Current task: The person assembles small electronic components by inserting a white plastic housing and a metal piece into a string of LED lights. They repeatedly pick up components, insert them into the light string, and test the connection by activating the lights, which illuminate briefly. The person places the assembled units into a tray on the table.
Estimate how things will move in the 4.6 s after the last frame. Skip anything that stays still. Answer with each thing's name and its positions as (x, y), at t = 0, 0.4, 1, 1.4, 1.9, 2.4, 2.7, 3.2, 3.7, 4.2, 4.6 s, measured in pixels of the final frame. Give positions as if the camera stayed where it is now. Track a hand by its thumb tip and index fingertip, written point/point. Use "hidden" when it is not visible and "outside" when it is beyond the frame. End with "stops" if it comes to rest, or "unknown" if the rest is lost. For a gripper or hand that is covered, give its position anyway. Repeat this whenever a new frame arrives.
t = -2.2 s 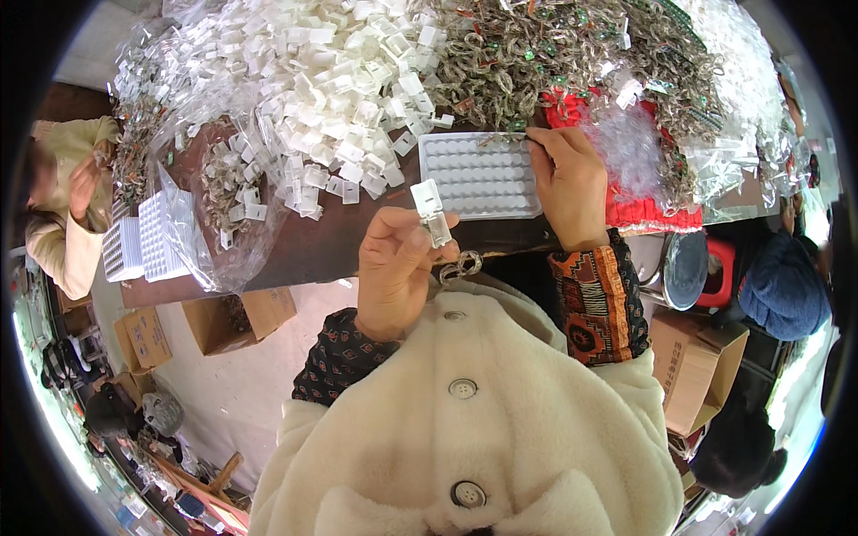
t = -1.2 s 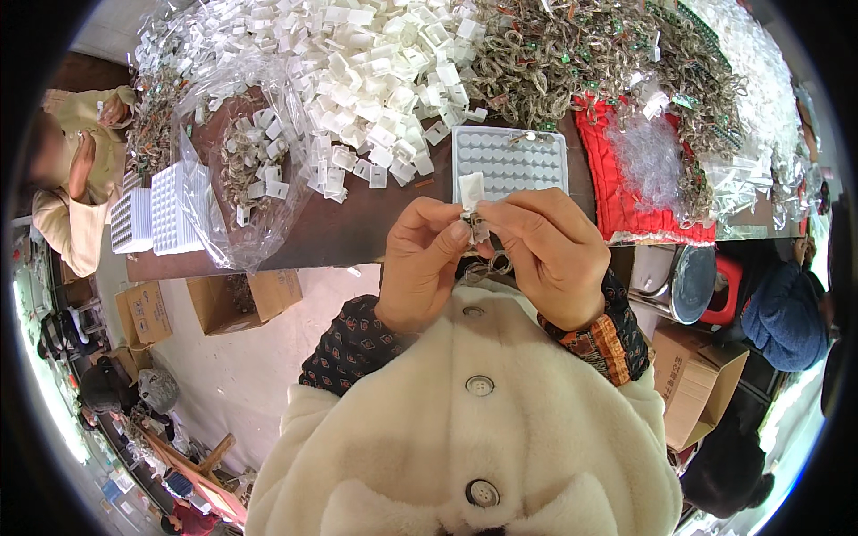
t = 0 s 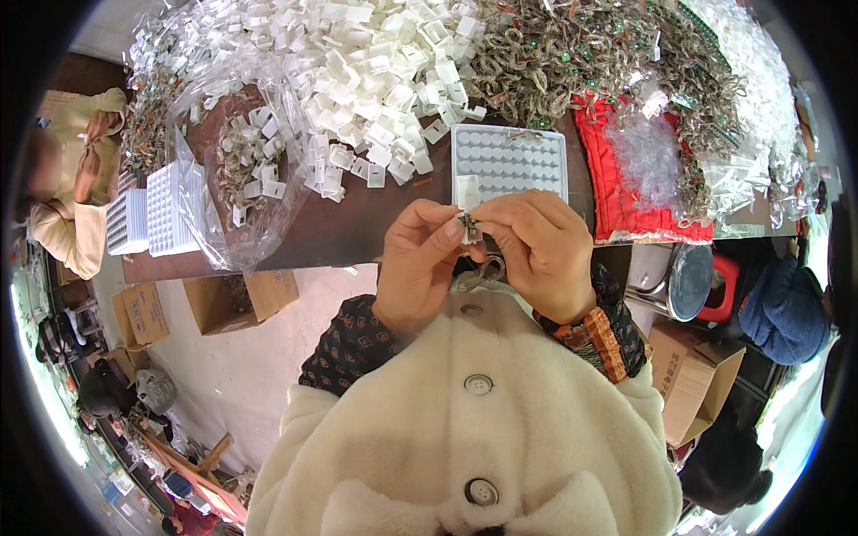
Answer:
white battery housing with LED string: (468, 212) (475, 219) (464, 228) (468, 229) (480, 239) (492, 243) (495, 253) (486, 252) (375, 216) hidden hidden
left hand: (448, 225)/(453, 215) (452, 230)/(456, 221) (444, 226)/(459, 218) (441, 229)/(463, 214) (465, 232)/(464, 241) (473, 235)/(478, 236) (474, 243)/(482, 231) (473, 251)/(471, 234) (370, 202)/(383, 190) (378, 198)/(385, 182) (381, 194)/(388, 179)
right hand: (491, 222)/(485, 212) (495, 200)/(485, 176) (481, 247)/(474, 234) (475, 245)/(473, 231) (611, 204)/(615, 188) (609, 198)/(604, 193) (521, 254)/(501, 234) (512, 256)/(508, 241) (437, 179)/(429, 162) (414, 159)/(415, 150) (411, 186)/(402, 170)

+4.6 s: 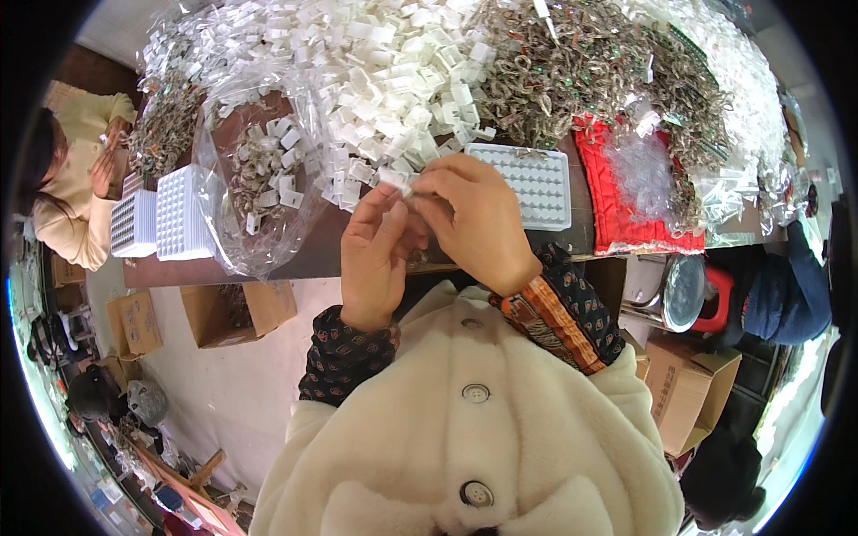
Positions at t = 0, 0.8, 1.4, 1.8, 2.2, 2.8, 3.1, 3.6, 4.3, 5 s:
white hinged plastic housing: (397, 181) (436, 206) (458, 215) (462, 225) (458, 222) (454, 228) (457, 230) (447, 218) (452, 224) (442, 211)
coiled LED light string: hidden (570, 101) (550, 214) (514, 247) (487, 250) (482, 255) (480, 261) (468, 259) (474, 258) (464, 280)
left hand: (399, 207)/(405, 193) (428, 217)/(445, 203) (451, 225)/(470, 210) (461, 241)/(471, 219) (465, 247)/(461, 214) (464, 254)/(457, 227) (464, 256)/(451, 233) (455, 246)/(435, 227) (463, 253)/(440, 238) (434, 231)/(432, 217)
right hand: (427, 199)/(420, 184) (572, 106)/(570, 96) (547, 201)/(549, 185) (513, 235)/(514, 225) (498, 244)/(498, 233) (493, 258)/(490, 242) (491, 265)/(488, 247) (481, 257)/(485, 224) (494, 251)/(502, 228) (469, 261)/(485, 224)

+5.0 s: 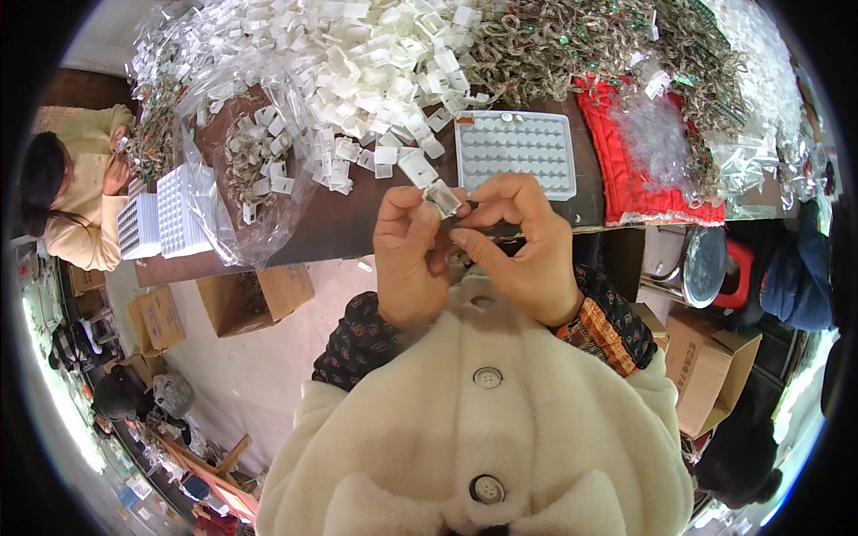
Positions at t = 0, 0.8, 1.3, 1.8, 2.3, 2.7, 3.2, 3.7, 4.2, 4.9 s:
white hinged plastic housing: (430, 185) (446, 182) (455, 181) (456, 177) (442, 176) (456, 184) (442, 185) (434, 188) (417, 184) (433, 192)
coiled LED light string: (457, 257) (467, 241) (470, 239) (470, 231) (461, 236) (467, 244) (458, 250) (452, 252) (441, 250) (450, 259)
empty white battery tray: (515, 153) (515, 153) (515, 153) (515, 153) (515, 153) (515, 153) (515, 153) (516, 139) (672, 251) hidden
left hand: (423, 206)/(421, 193) (435, 202)/(438, 193) (441, 202)/(443, 184) (446, 197)/(451, 181) (426, 195)/(431, 178) (442, 199)/(451, 187) (426, 203)/(436, 192) (416, 206)/(424, 194) (398, 205)/(411, 193) (410, 206)/(421, 203)
right hand: (462, 237)/(477, 197) (513, 120)/(510, 107) (501, 167)/(501, 152) (482, 188)/(476, 173) (486, 195)/(480, 180) (482, 190)/(477, 177) (516, 208)/(516, 176) (553, 169)/(555, 161) (701, 281)/(702, 276) (632, 355)/(634, 359)

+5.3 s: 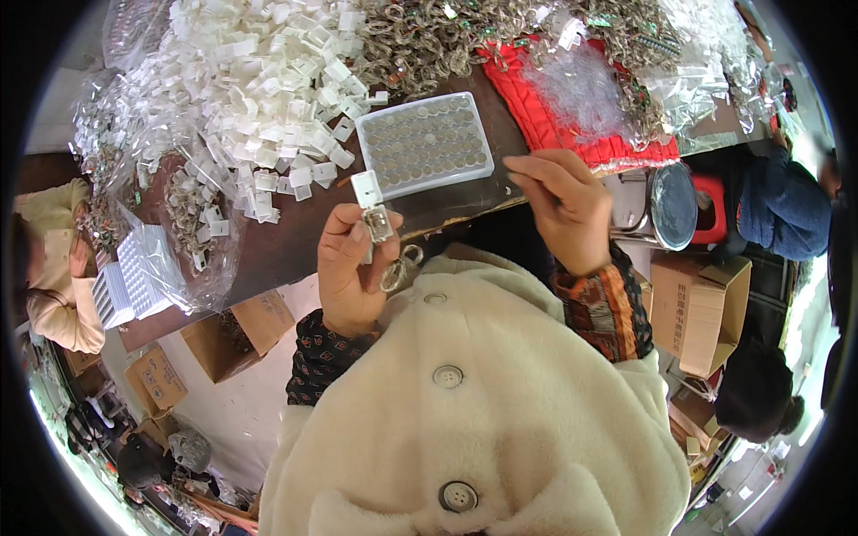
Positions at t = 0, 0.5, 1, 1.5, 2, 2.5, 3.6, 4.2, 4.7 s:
white hinged plastic housing: (373, 206) (403, 201) (401, 202) (405, 210) (389, 217) (383, 217) (417, 262) (448, 255) (435, 235)
coiled LED light string: (399, 267) (421, 262) (416, 264) (413, 277) (408, 272) (405, 276) (398, 306) (442, 297) (442, 280)
left hand: (354, 227)/(359, 215) (385, 219)/(390, 211) (386, 224)/(390, 212) (383, 230)/(392, 220) (371, 219)/(386, 217) (366, 219)/(387, 212) (404, 249)/(410, 245) (431, 247)/(434, 242) (417, 232)/(422, 217)
right hand: (520, 177)/(516, 159) (470, 186)/(465, 173) (426, 220)/(416, 201) (404, 185)/(397, 175) (407, 229)/(394, 211) (403, 231)/(389, 221) (436, 260)/(442, 249) (504, 211)/(496, 197) (534, 160)/(532, 157)

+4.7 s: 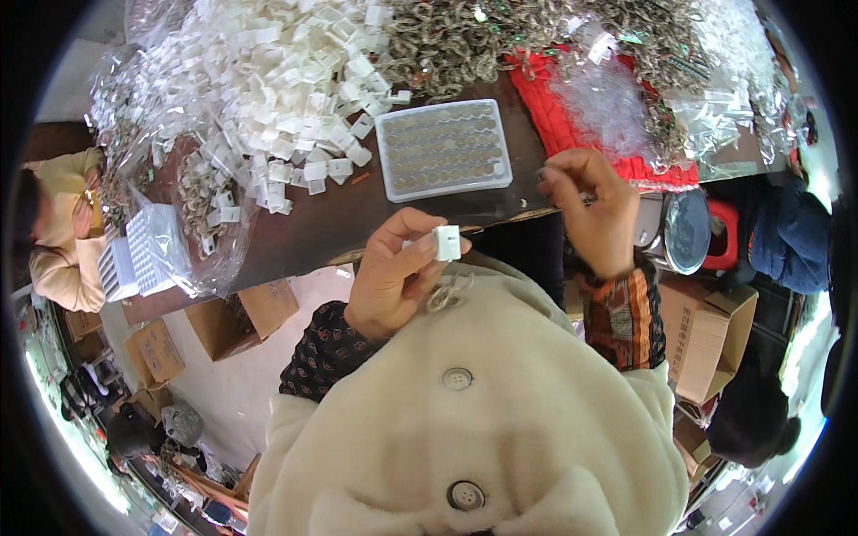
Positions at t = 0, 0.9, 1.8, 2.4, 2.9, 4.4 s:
white hinged plastic housing: (446, 243) (427, 234) hidden hidden hidden hidden
coiled LED light string: (449, 288) (429, 285) hidden hidden hidden hidden
coiled LED light string: hidden hidden (447, 62) (395, 221) (401, 229) (399, 239)
left hand: (429, 238)/(435, 222) (409, 234)/(409, 221) (356, 216)/(363, 227) (381, 224)/(389, 210) (372, 213)/(367, 201) (379, 223)/(368, 199)
right hand: (553, 174)/(551, 172) (444, 227)/(439, 218) (446, 63)/(451, 47) (405, 213)/(390, 197) (418, 220)/(406, 208) (409, 211)/(399, 199)

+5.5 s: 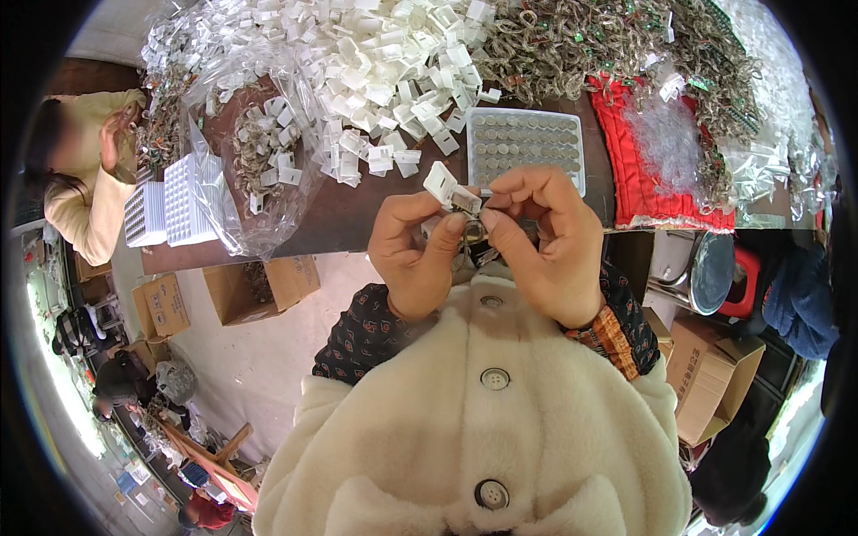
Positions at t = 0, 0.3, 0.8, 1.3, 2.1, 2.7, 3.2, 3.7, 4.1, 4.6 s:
white hinged plastic housing: (452, 190) (441, 186) (441, 199) (460, 199) (473, 196) (477, 195) (466, 190) (478, 216) (473, 216) (470, 221)
coiled LED light string: (476, 252) (471, 263) (466, 258) (476, 260) (477, 259) (482, 260) (473, 263) (478, 278) (476, 280) (471, 279)
left hand: (455, 218)/(437, 200) (432, 209)/(432, 204) (433, 222)/(432, 210) (447, 222)/(448, 207) (460, 216)/(464, 202) (464, 218)/(464, 200) (454, 214)/(461, 202) (454, 209)/(466, 213) (461, 208)/(476, 206) (452, 217)/(467, 216)
right hand: (492, 217)/(497, 185) (474, 222)/(482, 190) (538, 202)/(533, 187) (537, 180)/(534, 169) (516, 208)/(503, 187) (507, 202)/(501, 197) (484, 235)/(482, 200) (492, 228)/(486, 206) (490, 226)/(483, 216) (582, 213)/(583, 191)

